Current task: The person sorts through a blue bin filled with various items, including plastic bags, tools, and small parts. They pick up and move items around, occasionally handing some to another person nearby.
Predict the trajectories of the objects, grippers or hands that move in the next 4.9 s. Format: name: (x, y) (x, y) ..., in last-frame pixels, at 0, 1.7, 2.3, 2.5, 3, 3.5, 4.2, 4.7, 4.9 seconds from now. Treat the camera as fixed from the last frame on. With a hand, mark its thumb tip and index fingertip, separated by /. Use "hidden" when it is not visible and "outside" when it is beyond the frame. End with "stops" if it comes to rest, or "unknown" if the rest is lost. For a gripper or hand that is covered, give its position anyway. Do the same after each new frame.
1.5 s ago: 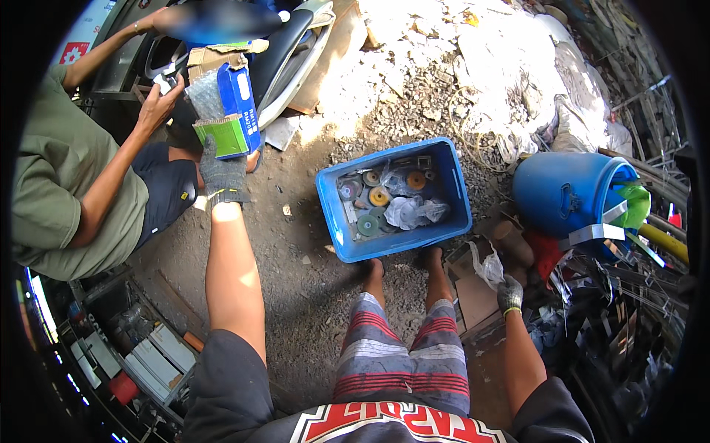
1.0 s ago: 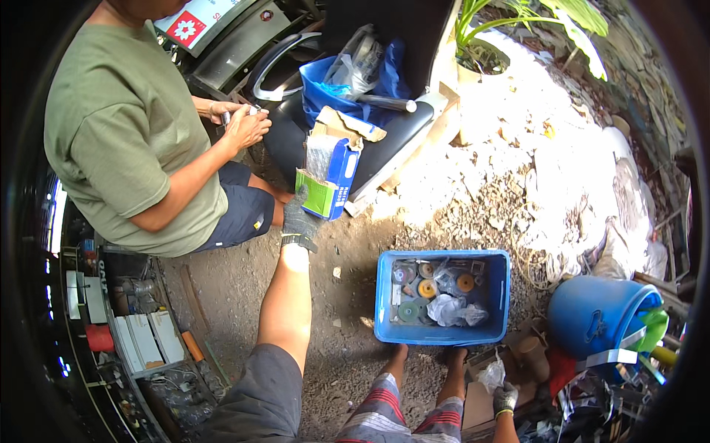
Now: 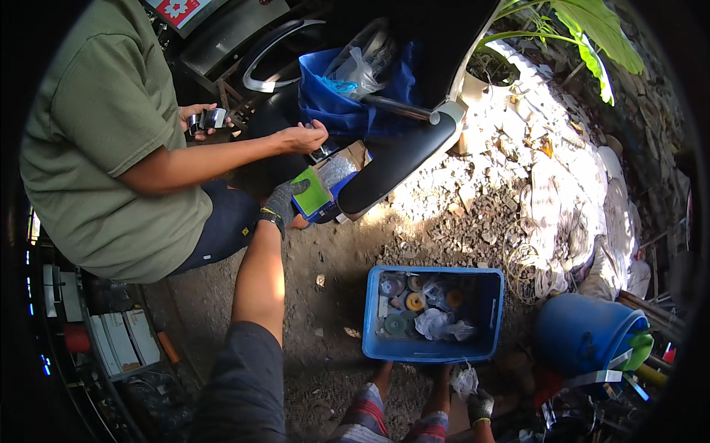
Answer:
blue and green cardboard box: (327, 184) (311, 199) stops
small plastic bag of parts: (464, 380) (457, 335) (469, 332) stops
white-grey cloth: (442, 326) (372, 346) (361, 339) (359, 338) (362, 335) (365, 335) stops
dark purple-labelled cutting disc: (392, 285) (392, 285) (392, 285) (392, 285) (392, 285) (387, 288) (452, 325) stops
square silver metal frame: hidden hidden hidden hidden hidden hidden (399, 288) (396, 289) (405, 301)
left hand: (303, 185)/(306, 180) (374, 355)/(366, 350) (363, 347)/(357, 344) (361, 346)/(355, 342) (364, 344)/(358, 340) (367, 344)/(359, 338) stops
right hand: (472, 397)/(470, 392) (472, 316)/(475, 308) (401, 320)/(421, 311) (383, 322)/(392, 315) (428, 317)/(431, 321) (391, 288)/(399, 281) (454, 328)/(454, 321) (393, 299)/(396, 297) (407, 316)/(408, 314)

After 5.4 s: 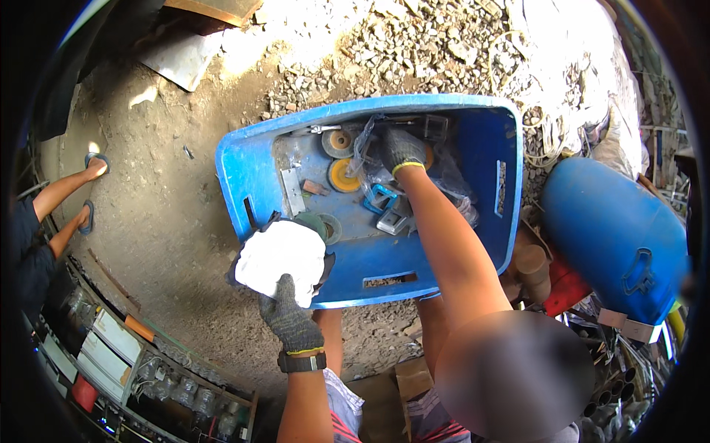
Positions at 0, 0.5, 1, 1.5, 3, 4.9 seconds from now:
white-grey cloth: (281, 261) (290, 264) (286, 265) (268, 280) outside (178, 410)
hammer: (353, 126) (353, 126) (350, 129) (489, 236) hidden (96, 358)
large clear plastic bag: (399, 161) (431, 180) (439, 180) (439, 180) hidden hidden
left hand: (285, 277)/(276, 268) (293, 281)/(280, 271) (288, 280)/(280, 270) (272, 296)/(261, 285) outside (174, 409)/(179, 408)
right hand: (379, 141)/(380, 135) (425, 190)/(430, 175) (349, 123)/(346, 122) (470, 224)/(476, 214) outside (82, 351)/(82, 347)

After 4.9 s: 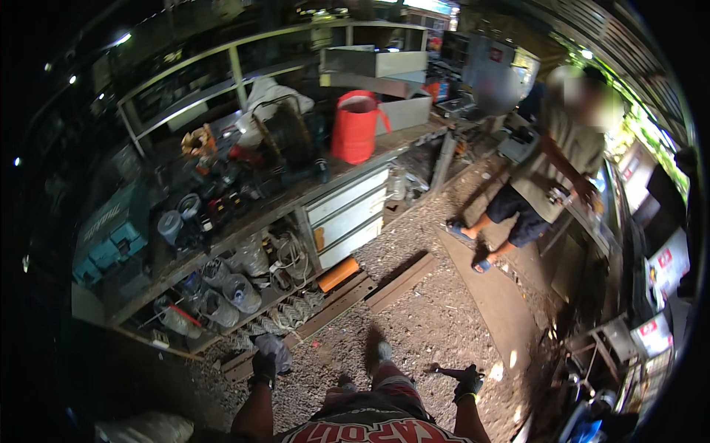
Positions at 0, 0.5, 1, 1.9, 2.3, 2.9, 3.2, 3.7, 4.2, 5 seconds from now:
white-grey cloth: (272, 352) (271, 365) (258, 340) (222, 286) (239, 234) (310, 236) (333, 174) (332, 177) (325, 174) (325, 174)
hammer: (455, 373) (398, 252) (301, 195) (260, 196) hidden hidden hidden hidden hidden hidden
left hand: (281, 354)/(269, 351) (277, 362)/(269, 367) (257, 342)/(250, 345) (221, 292)/(220, 296) (228, 244)/(231, 241) (272, 264)/(273, 264) (268, 289)/(267, 292) (277, 278)/(278, 276) (377, 256)/(380, 260) (402, 422)/(403, 423)
right hand: (473, 366)/(475, 370) (422, 259)/(418, 258) (331, 198)/(324, 197) (270, 199)/(264, 205) (282, 220)/(276, 225) (316, 232)/(314, 232) (331, 176)/(333, 170) (335, 191)/(333, 179) (419, 238)/(414, 225) outside

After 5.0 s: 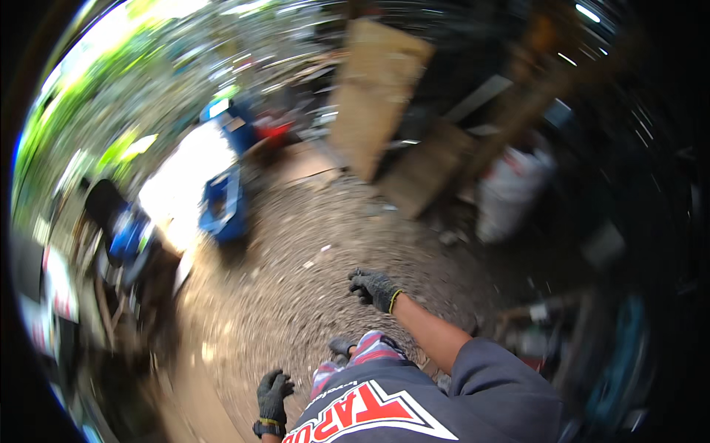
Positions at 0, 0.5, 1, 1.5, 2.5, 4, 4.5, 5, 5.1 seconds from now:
teal Makita tool case: (621, 371) (621, 371) (621, 371) (605, 367) (614, 372) (617, 365) (618, 371) stops
left hand: (281, 377)/(280, 372) (464, 309)/(466, 300) (603, 368)/(620, 373) (622, 315)/(617, 315) (622, 323)/(630, 306) (618, 313)/(629, 295) (623, 309)/(631, 298) stops
right hand: (351, 279)/(349, 276) (538, 366)/(536, 361) (549, 386)/(551, 384) (593, 383)/(590, 382) (578, 439)/(577, 438) (582, 427)/(583, 432) (585, 426)/(584, 430) (591, 397)/(589, 392) (585, 397)/(584, 394)

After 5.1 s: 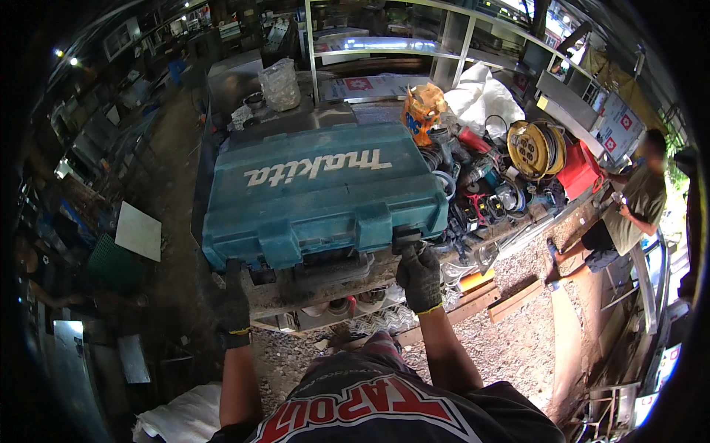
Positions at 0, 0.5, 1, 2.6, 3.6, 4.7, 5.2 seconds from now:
teal Makita tool case: (323, 194) (310, 191) (295, 183) (303, 198) (361, 185) hidden hidden
left hand: (233, 263)/(207, 251) (197, 204)/(169, 188) (184, 181)/(162, 167) (250, 289)/(257, 273) (318, 304)/(314, 297) (474, 326)/(472, 324) (527, 328)/(524, 327)
right hand: (406, 249)/(400, 252) (447, 250)/(449, 240) (323, 237)/(321, 214) (283, 254)/(268, 218) (298, 258)/(284, 229) (628, 375)/(635, 366) unknown

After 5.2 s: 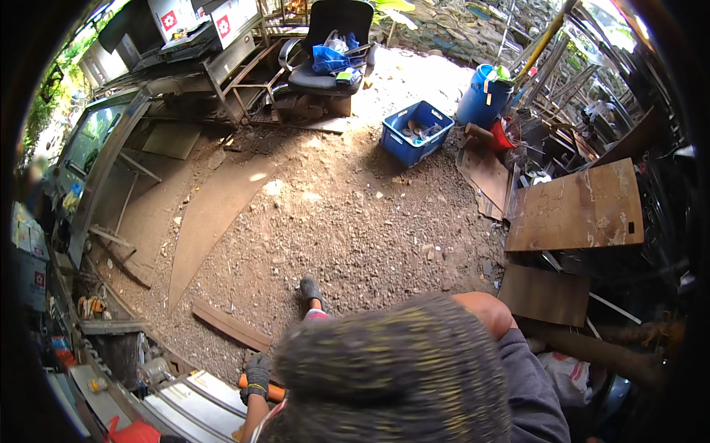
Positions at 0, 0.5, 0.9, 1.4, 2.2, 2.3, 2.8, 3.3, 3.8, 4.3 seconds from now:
yellow polishing disc: hidden hidden (405, 141) (405, 141) (405, 141) (406, 141) (408, 131) (417, 119) (420, 120) (424, 121)
orange polishing disc: hidden hidden (419, 129) (419, 129) (419, 129) (419, 129) hidden hidden hidden (442, 119)
orange polishing disc: hidden hidden (412, 124) (412, 124) (412, 124) (412, 124) (412, 124) (418, 130) (423, 135) hidden
grey flap disc: hidden hidden (405, 132) (405, 132) (405, 132) (405, 132) (412, 126) (420, 120) (423, 122) (427, 124)
green grinding discs: hidden hidden (410, 148) (410, 148) hidden hidden hidden (434, 130) (436, 136) (453, 132)
left hand: (267, 356)/(269, 359) (252, 240)/(252, 242) (315, 186)/(312, 189) (386, 114)/(383, 116) (404, 147)/(399, 142) (404, 147)/(400, 142) (410, 135)/(401, 135) (418, 123)/(416, 124) (426, 134)/(420, 136) (424, 125)/(420, 124)
right hand: outside (375, 210)/(375, 207) (420, 171)/(420, 175) (445, 126)/(446, 128) (398, 161)/(398, 165) (399, 157)/(399, 160) (416, 135)/(417, 136) (432, 121)/(435, 123) (433, 125)/(437, 129) (450, 121)/(451, 126)

